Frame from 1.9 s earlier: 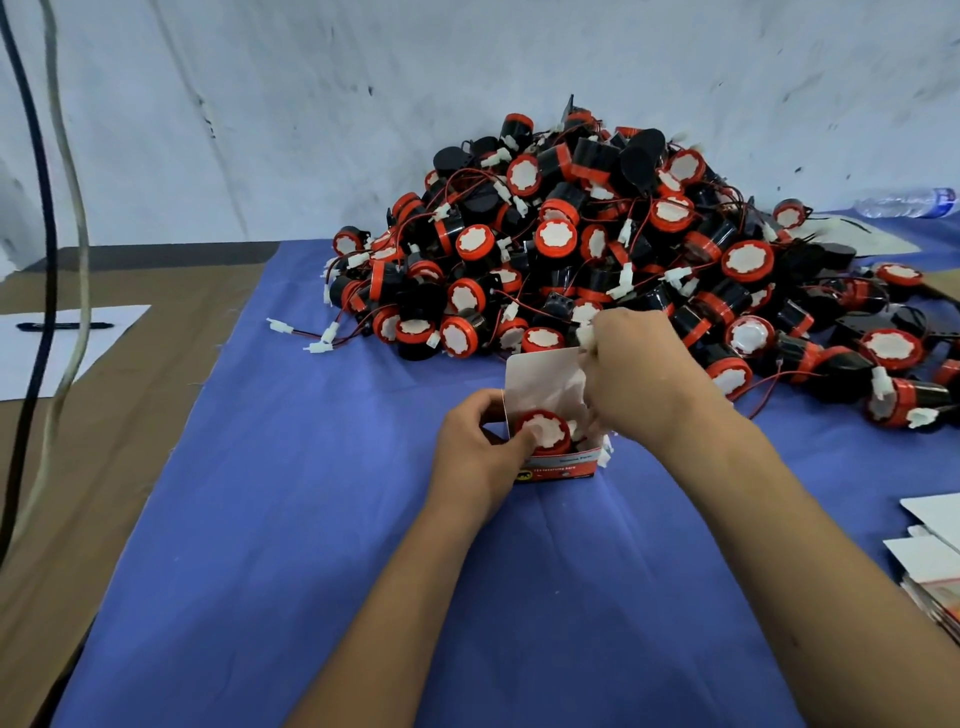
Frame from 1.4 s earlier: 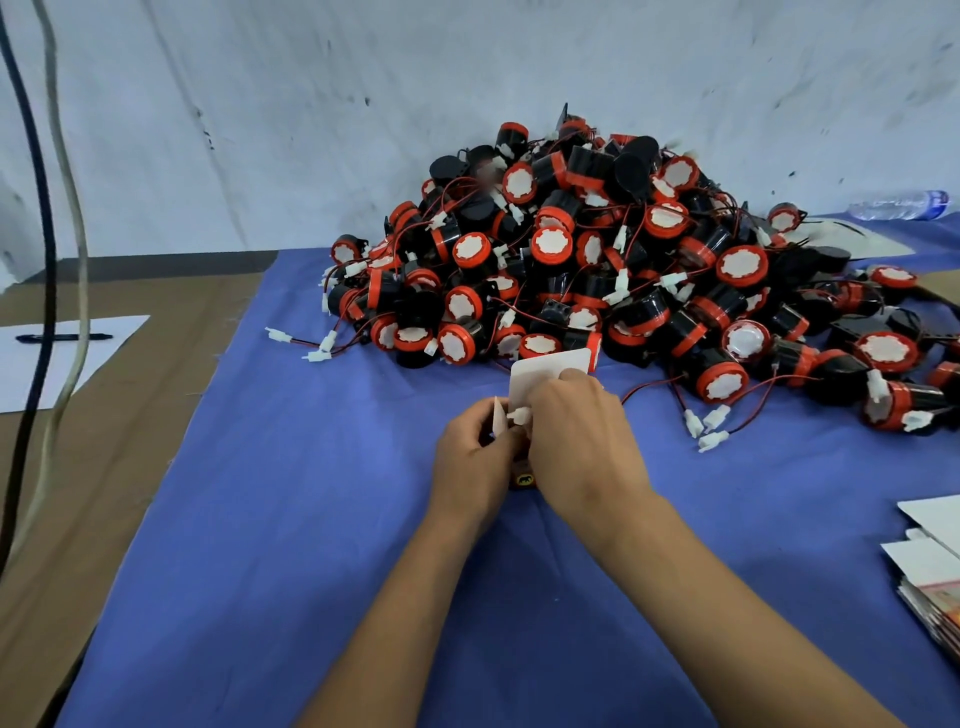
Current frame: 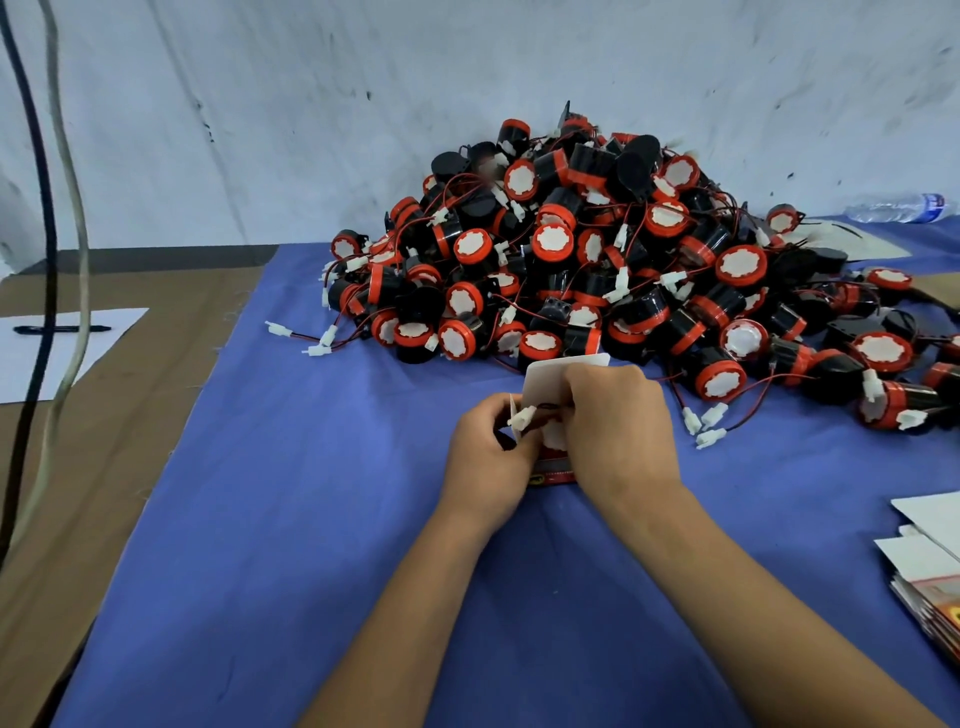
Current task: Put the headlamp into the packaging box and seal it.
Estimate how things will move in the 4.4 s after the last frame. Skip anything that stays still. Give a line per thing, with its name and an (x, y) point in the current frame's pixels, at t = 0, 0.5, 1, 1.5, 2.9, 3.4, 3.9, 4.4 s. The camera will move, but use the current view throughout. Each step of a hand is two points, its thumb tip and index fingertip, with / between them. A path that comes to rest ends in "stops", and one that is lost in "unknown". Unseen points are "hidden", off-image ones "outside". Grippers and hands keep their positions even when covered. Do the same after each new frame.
red and white packaging box: (552, 425) (555, 401) (558, 406) (558, 402) (523, 446) (528, 446) (523, 443) (512, 434)
left hand: (534, 426)/(545, 409) (536, 435)/(548, 416) (544, 437)/(554, 405) (559, 462)/(557, 405) (490, 443)/(516, 413) (525, 461)/(522, 429) (527, 472)/(520, 398) (527, 466)/(512, 391)
right hand: (593, 408)/(573, 405) (536, 421)/(524, 423) (546, 411)/(522, 416) (551, 434)/(544, 464) (542, 472)/(527, 419) (531, 461)/(533, 426) (537, 432)/(515, 403) (529, 438)/(501, 399)

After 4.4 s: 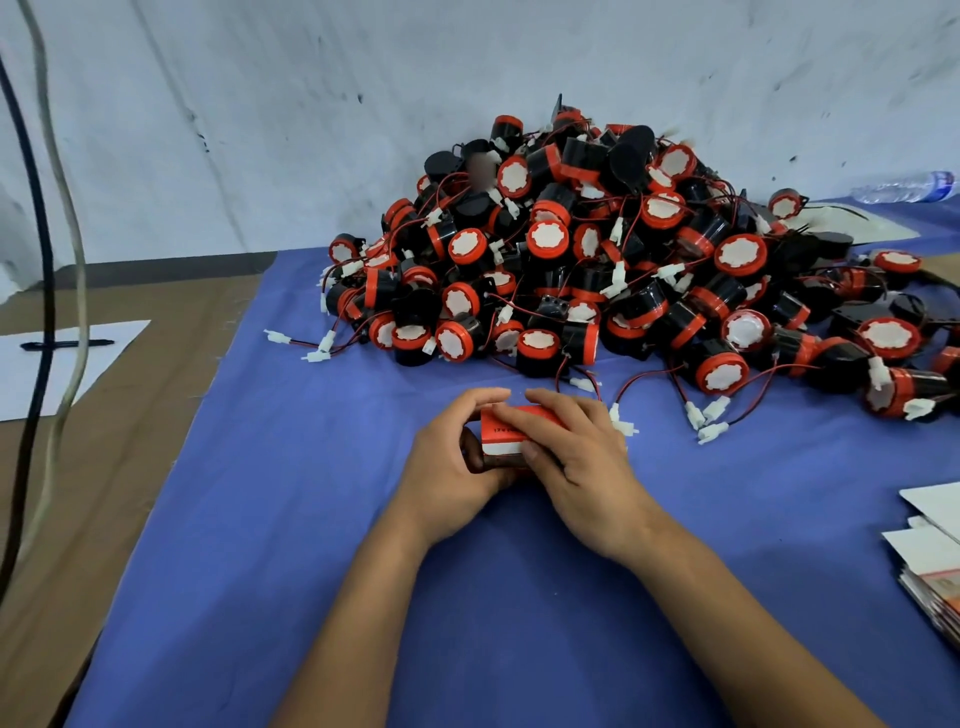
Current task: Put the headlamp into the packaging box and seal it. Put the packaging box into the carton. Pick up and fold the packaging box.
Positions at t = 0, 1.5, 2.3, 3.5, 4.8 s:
red and white packaging box: (933, 543) (933, 543) (933, 543) (941, 556) (535, 429)
left hand: (526, 466)/(509, 392) (508, 444)/(519, 416) unknown
right hand: (527, 438)/(498, 400) (539, 448)/(527, 419) unknown

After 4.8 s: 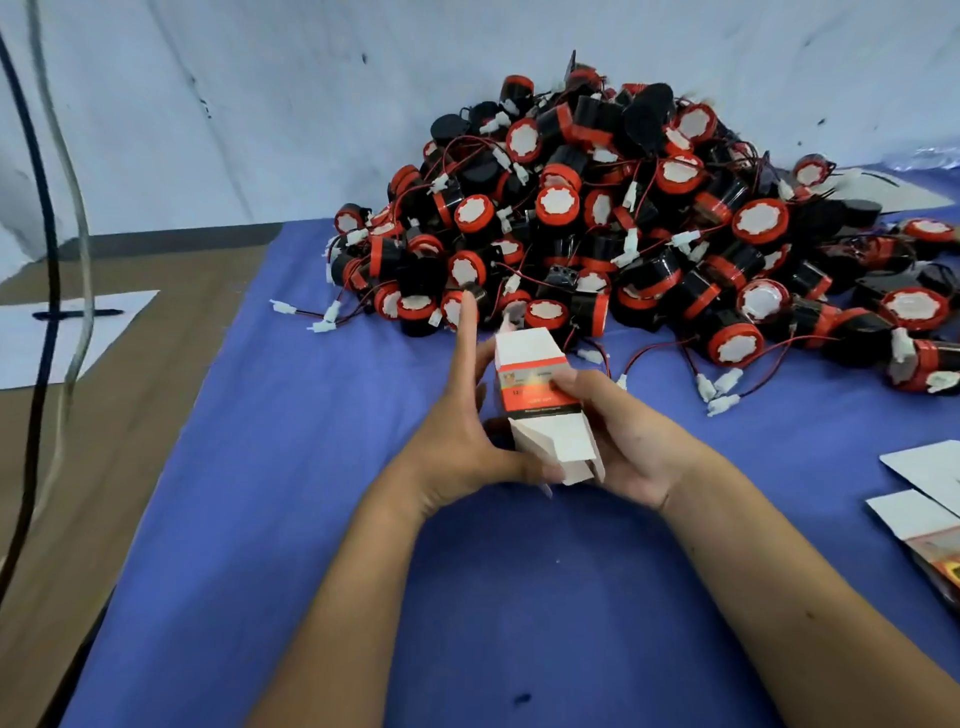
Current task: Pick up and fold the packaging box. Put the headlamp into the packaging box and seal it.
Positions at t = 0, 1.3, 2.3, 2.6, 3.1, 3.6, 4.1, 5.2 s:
red and white packaging box: (540, 398) (494, 366) (482, 364) (503, 370) (541, 372) (551, 375) (537, 384) (566, 396)
left hand: (555, 469)/(473, 301) (474, 342)/(486, 331) (459, 339)/(458, 323) (496, 342)/(495, 309) (497, 348)/(529, 312) (513, 353)/(545, 324) (489, 354)/(528, 330) (519, 395)/(533, 386)
right hand: (551, 371)/(510, 389) (520, 397)/(509, 343) (499, 426)/(493, 366) (518, 381)/(519, 347) (530, 376)/(537, 347) (541, 401)/(539, 351) (532, 402)/(530, 349) (662, 331)/(691, 281)

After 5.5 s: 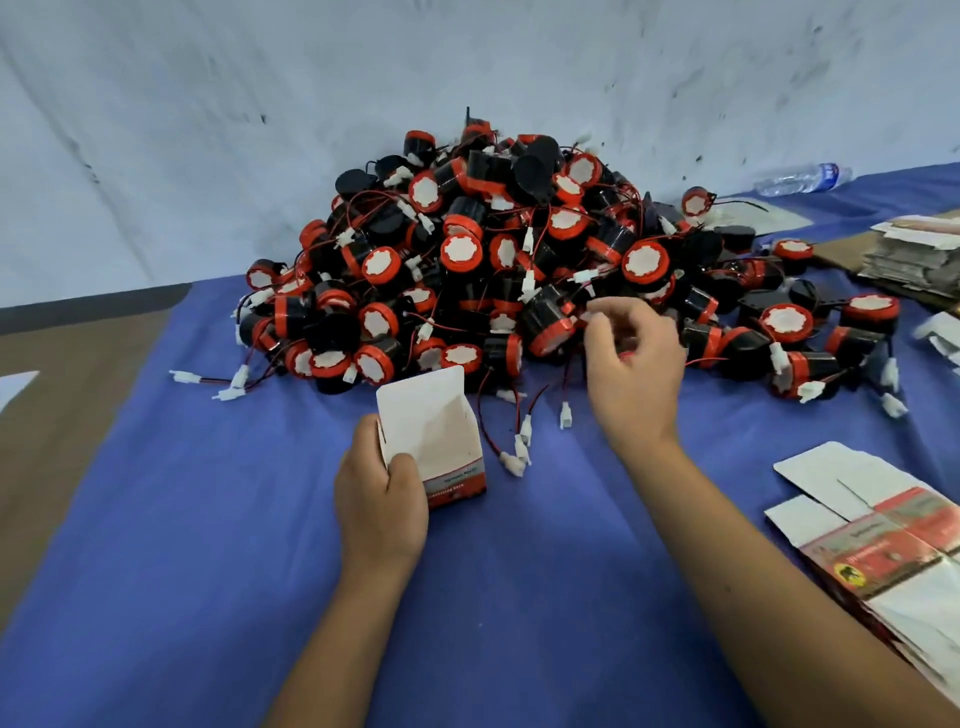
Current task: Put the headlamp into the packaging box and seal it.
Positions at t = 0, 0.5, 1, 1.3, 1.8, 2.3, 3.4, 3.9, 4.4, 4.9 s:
red and white packaging box: (435, 443) (421, 442) (417, 447) (445, 464) (431, 464) (443, 448) (425, 434) (430, 433) (441, 436) (431, 425)
black and red headlamp: hidden (505, 402) (436, 383) (373, 433) (424, 429) (436, 453) (418, 455) (424, 456) (428, 452) hidden
left hand: (397, 459)/(414, 426) (384, 453)/(396, 428) (386, 456)/(400, 427) (423, 465)/(427, 438) (394, 425)/(423, 412) (414, 423)/(426, 410) (420, 442)/(421, 411) (415, 457)/(432, 418) (427, 442)/(430, 413) (435, 438)/(432, 411)
right hand: (596, 318)/(589, 303) (469, 424)/(498, 378) (419, 426)/(436, 374) (360, 473)/(377, 402) (440, 455)/(445, 417) (483, 424)/(492, 415) (455, 432)/(440, 430) (455, 416)/(448, 423) (474, 398)/(453, 394) (441, 417)/(434, 426)

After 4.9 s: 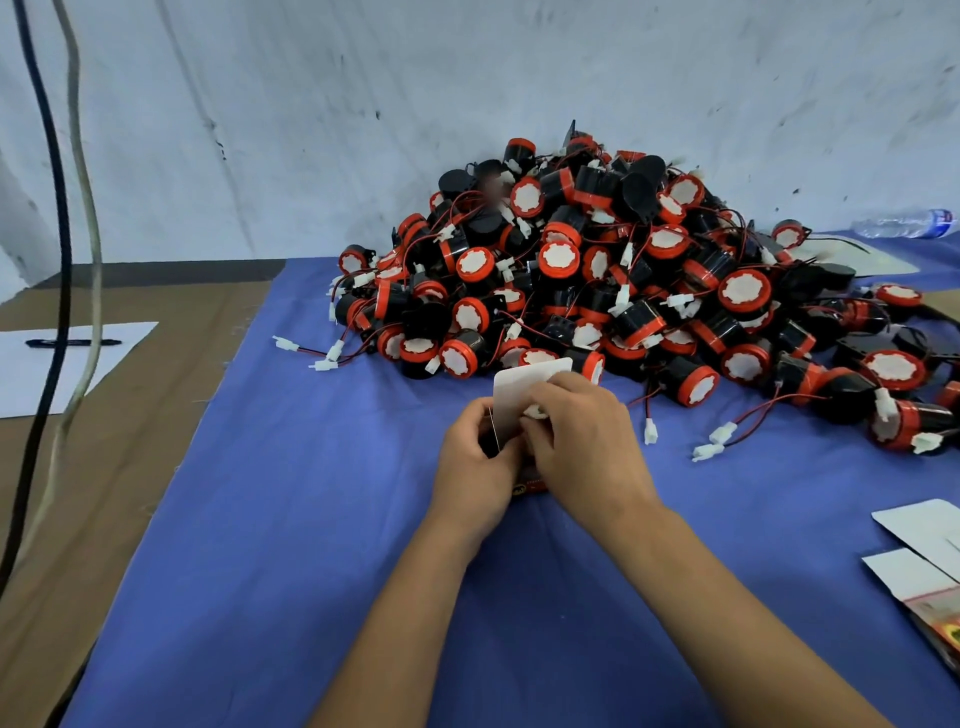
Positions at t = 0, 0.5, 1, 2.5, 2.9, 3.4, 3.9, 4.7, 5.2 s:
red and white packaging box: (523, 420) (527, 408) (531, 429) (540, 454) (536, 474) (533, 467) (528, 459) (525, 453) (528, 444)
left hand: (525, 432)/(527, 406) (524, 438)/(528, 419) (521, 456)/(532, 424) (508, 434)/(531, 411) (507, 460)/(525, 445) (532, 493)/(528, 461) (535, 491)/(522, 427) (527, 479)/(526, 424) (523, 471)/(522, 464)
right hand: (539, 413)/(529, 421) (516, 410)/(529, 446) (528, 425)/(519, 436) (565, 434)/(551, 412) (553, 498)/(545, 445) (536, 485)/(543, 450) (538, 455)/(527, 421) (553, 454)/(541, 441) (546, 477)/(549, 468)

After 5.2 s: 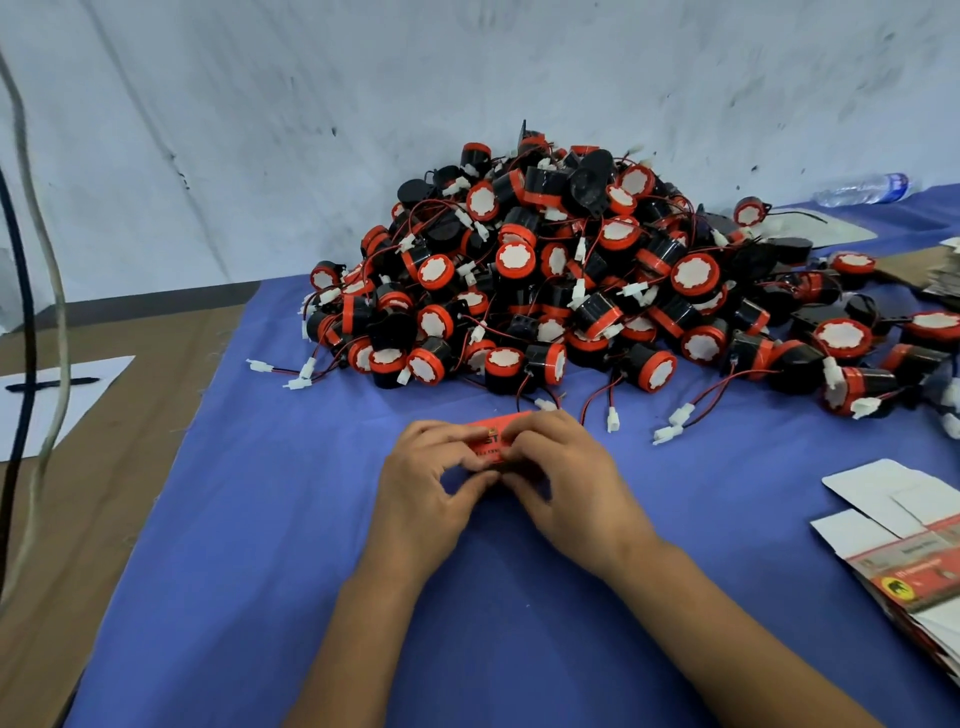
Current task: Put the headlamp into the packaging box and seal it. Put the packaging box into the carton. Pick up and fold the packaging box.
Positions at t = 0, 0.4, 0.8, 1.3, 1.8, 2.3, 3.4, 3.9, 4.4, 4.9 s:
red and white packaging box: (494, 443) (483, 453) outside outside hidden hidden hidden hidden hidden hidden
red and white packaging box: (906, 558) (906, 558) (906, 558) (906, 558) (906, 558) (861, 535) (475, 428) (471, 424) (477, 449) (452, 429)
left hand: (487, 470)/(484, 463) (474, 484)/(500, 463) outside unknown
right hand: (508, 473)/(510, 465) (496, 471)/(487, 441) outside outside outside (891, 510)/(943, 451) (453, 509)/(490, 384) (462, 467)/(491, 388) (485, 432)/(448, 454) (466, 437)/(461, 385)

